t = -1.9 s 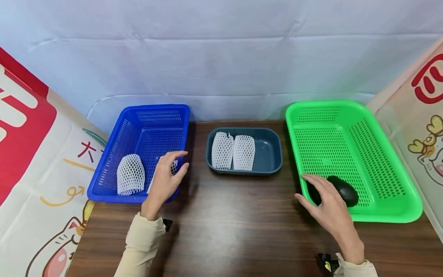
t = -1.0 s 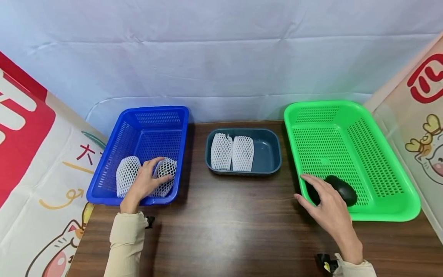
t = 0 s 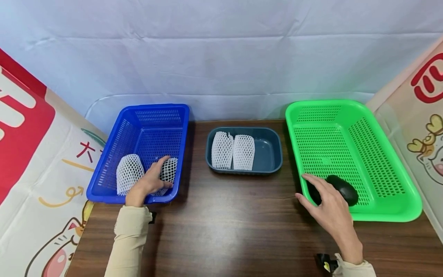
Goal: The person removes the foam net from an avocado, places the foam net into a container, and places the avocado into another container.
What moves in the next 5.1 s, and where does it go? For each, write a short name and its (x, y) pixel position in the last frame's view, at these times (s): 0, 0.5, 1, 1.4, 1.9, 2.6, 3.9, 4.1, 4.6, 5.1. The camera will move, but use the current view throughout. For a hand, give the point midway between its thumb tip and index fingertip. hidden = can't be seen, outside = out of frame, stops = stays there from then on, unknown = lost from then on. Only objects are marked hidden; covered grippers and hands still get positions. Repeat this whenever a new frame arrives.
white foam net: (167, 172) (168, 172) (167, 169) (166, 164) (165, 160) (203, 173) (241, 207) (241, 207) (237, 208) (235, 209)
dark avocado: (167, 171) (168, 171) (166, 169) (164, 164) (163, 161) (198, 175) (238, 208) stops
left hand: (177, 170) (176, 170) (175, 168) (173, 164) (171, 160) (206, 174) (245, 209) (243, 206) (232, 208) (229, 206)

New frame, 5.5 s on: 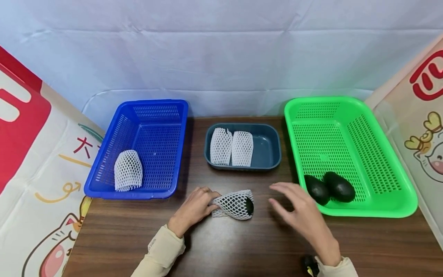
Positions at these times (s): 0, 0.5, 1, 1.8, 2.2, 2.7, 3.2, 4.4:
white foam net: (232, 205) (231, 206) (233, 205) (230, 180) (227, 171) (232, 158) (247, 145) (256, 146)
dark avocado: (239, 206) (243, 207) (248, 206) (312, 177) (359, 177) (366, 182) stops
left hand: (226, 203) (224, 206) (226, 202) (219, 182) (217, 169) (227, 162) (249, 147) (263, 157)
right hand: (275, 193) (249, 207) (251, 204) (318, 178) (365, 179) (375, 182) stops

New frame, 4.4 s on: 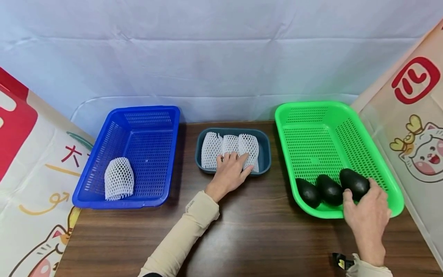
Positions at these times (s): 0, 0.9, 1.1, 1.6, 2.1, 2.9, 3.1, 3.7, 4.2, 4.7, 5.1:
white foam net: (119, 178) (119, 178) (119, 178) (119, 178) (119, 178) (119, 178) (121, 176) (123, 176) (128, 175) (133, 176) (134, 175)
dark avocado: (119, 174) (119, 174) (119, 174) (119, 174) (119, 174) (119, 174) (120, 173) (122, 173) (127, 173) (132, 174) (133, 174)
left hand: (256, 161) (242, 164) (242, 167) (238, 168) (203, 161) (147, 160) (132, 160) (125, 167) (136, 171) (141, 174) (142, 172)
right hand: (367, 184) (356, 186) (353, 183) (298, 182) (293, 181) stops

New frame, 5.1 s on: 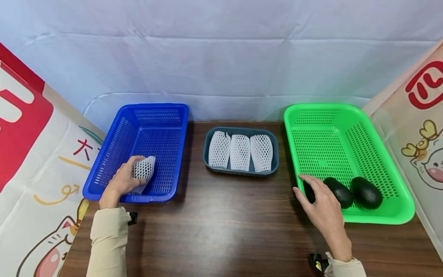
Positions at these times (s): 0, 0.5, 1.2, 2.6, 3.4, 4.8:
white foam net: (143, 171) (143, 163) (174, 165) (237, 202) (234, 204) (230, 205)
dark avocado: (142, 169) (141, 162) (172, 166) (232, 203) stops
left hand: (150, 168) (148, 161) (181, 165) (240, 205) (234, 203) (228, 204)

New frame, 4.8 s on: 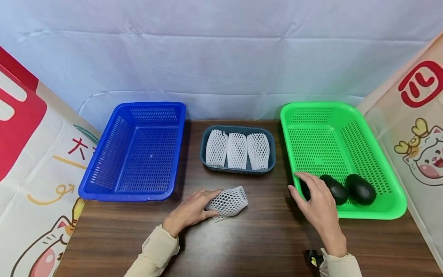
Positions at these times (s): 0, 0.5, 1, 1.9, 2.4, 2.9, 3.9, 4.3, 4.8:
white foam net: (228, 203) (229, 203) (226, 204) (225, 202) (223, 195) (221, 193) (226, 179) (233, 151) (235, 150)
dark avocado: (229, 202) (233, 202) (236, 203) (248, 201) (270, 186) (310, 171) (314, 170) stops
left hand: (226, 202) (225, 201) (224, 202) (221, 197) (215, 193) (213, 194) (221, 182) (231, 160) (232, 150)
right hand: (298, 181) (268, 188) (243, 202) (249, 201) (274, 187) (313, 169) (321, 166) (322, 167) (324, 169)

